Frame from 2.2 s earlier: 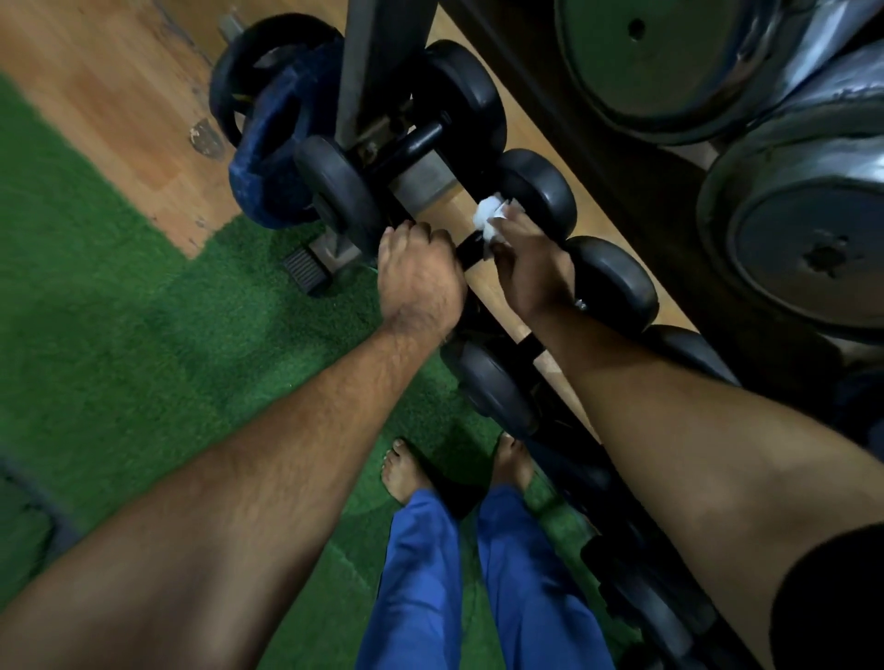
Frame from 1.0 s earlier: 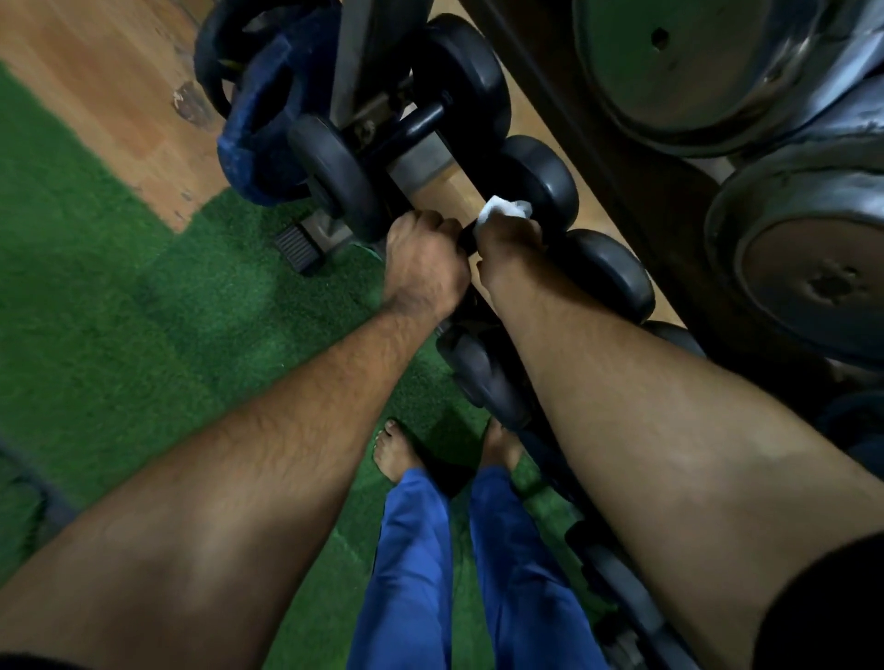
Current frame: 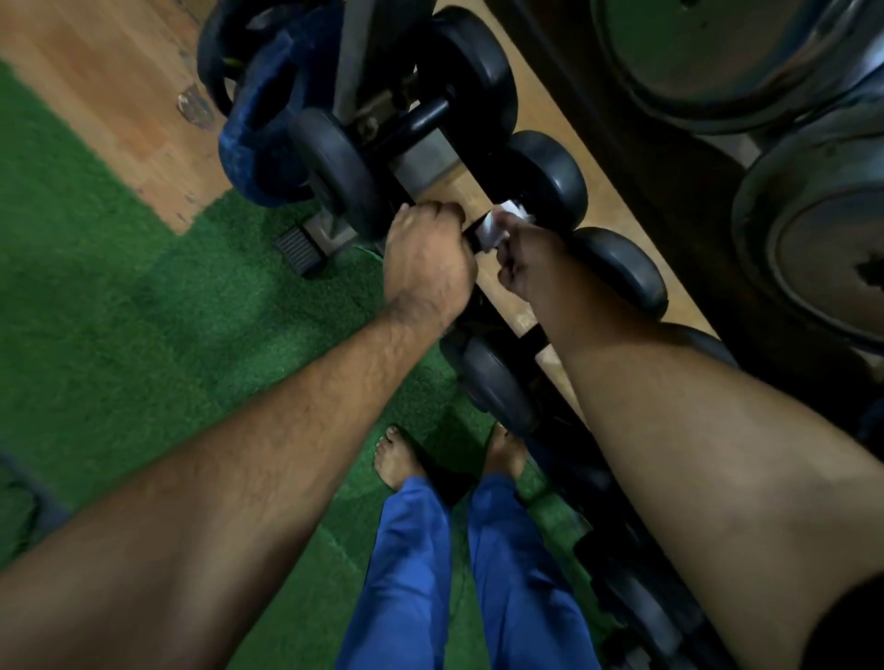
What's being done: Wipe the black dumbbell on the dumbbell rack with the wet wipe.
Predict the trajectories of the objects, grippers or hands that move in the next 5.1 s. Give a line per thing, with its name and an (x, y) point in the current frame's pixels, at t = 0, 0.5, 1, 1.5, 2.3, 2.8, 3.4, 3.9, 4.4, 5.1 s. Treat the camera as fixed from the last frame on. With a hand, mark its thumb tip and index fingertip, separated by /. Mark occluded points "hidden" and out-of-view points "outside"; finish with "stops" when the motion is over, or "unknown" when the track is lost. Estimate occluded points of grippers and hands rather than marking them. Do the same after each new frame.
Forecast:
white wet wipe: (501, 222) (495, 220) (488, 231) (496, 230) (436, 136) (402, 110) (399, 102) (388, 128) (396, 120) (408, 108)
left hand: (452, 238)/(450, 228) (447, 252)/(446, 248) (453, 245)/(454, 243) (428, 245)/(429, 221) (378, 189)/(378, 168) (364, 127)/(358, 114) (353, 136)/(350, 122) (347, 127)/(316, 95) (340, 126)/(316, 97) (347, 130)/(350, 132)
right hand: (487, 222)/(494, 233) (502, 202)/(494, 214) (469, 230)/(473, 240) (467, 223)/(474, 238) (424, 158)/(441, 158) (415, 90)/(421, 106) (392, 128)/(379, 132) (380, 122)/(387, 137) (371, 134)/(380, 134) (416, 104)/(419, 106)

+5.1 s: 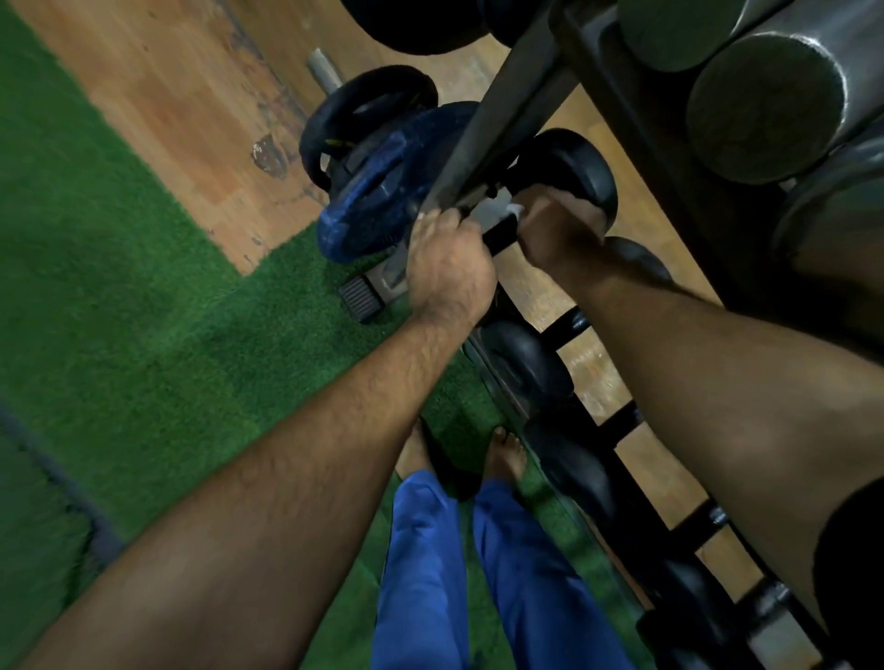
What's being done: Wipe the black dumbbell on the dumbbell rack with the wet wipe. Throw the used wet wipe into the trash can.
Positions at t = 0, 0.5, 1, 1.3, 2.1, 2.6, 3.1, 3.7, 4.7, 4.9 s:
white wet wipe: (512, 210) (488, 236) (515, 219) (532, 232) (531, 230) (489, 266) (502, 206) (519, 201) outside hidden
left hand: (469, 242)/(467, 237) (470, 242)/(466, 237) (482, 242)/(477, 227) (477, 256)/(468, 252) (481, 256)/(474, 254) (451, 232)/(451, 225) (460, 232)/(456, 239) (464, 231)/(459, 236) outside unknown
right hand: (522, 210)/(520, 206) (482, 263)/(462, 244) (521, 235)/(509, 216) (544, 238)/(536, 240) (525, 209)/(527, 230) (487, 247)/(487, 250) (495, 218)/(491, 227) (510, 218)/(509, 222) outside unknown

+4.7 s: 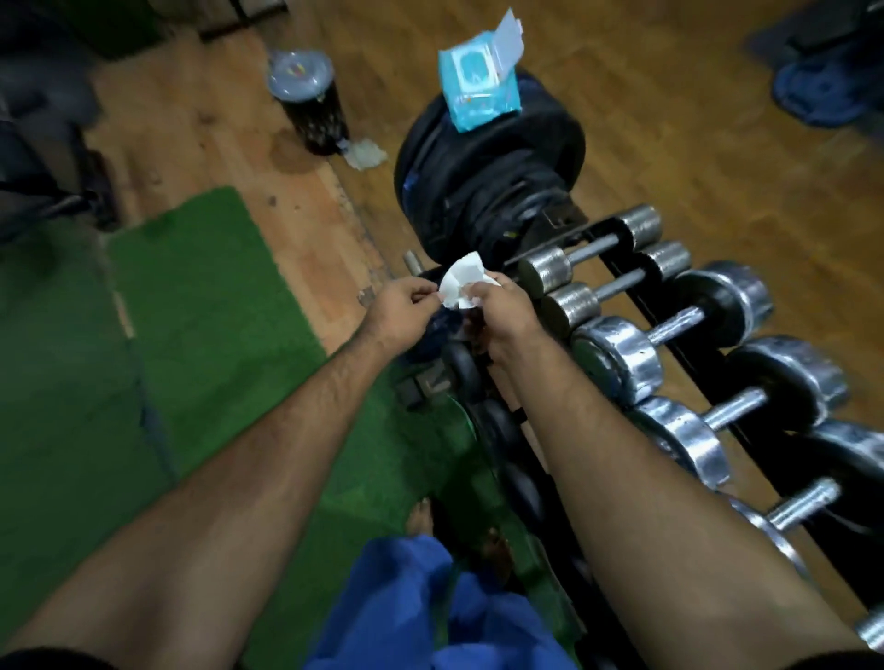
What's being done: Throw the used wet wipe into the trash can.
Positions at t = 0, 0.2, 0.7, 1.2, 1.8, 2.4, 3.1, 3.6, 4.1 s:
white wet wipe: (464, 280) (426, 241) (190, 117) (151, 5) outside outside outside outside (293, 1)
grey trash can lid: (300, 75) (300, 75) (300, 75) (300, 75) (300, 75) (300, 75) (300, 75) (276, 54) (285, 81)
left hand: (437, 296)/(440, 297) (405, 244)/(411, 251) (173, 122)/(164, 111) (144, 12)/(135, 6) outside outside outside outside outside
right hand: (463, 295)/(465, 280) (427, 257)/(423, 241) (180, 78)/(195, 111) (160, 2)/outside outside outside outside outside (298, 5)/outside

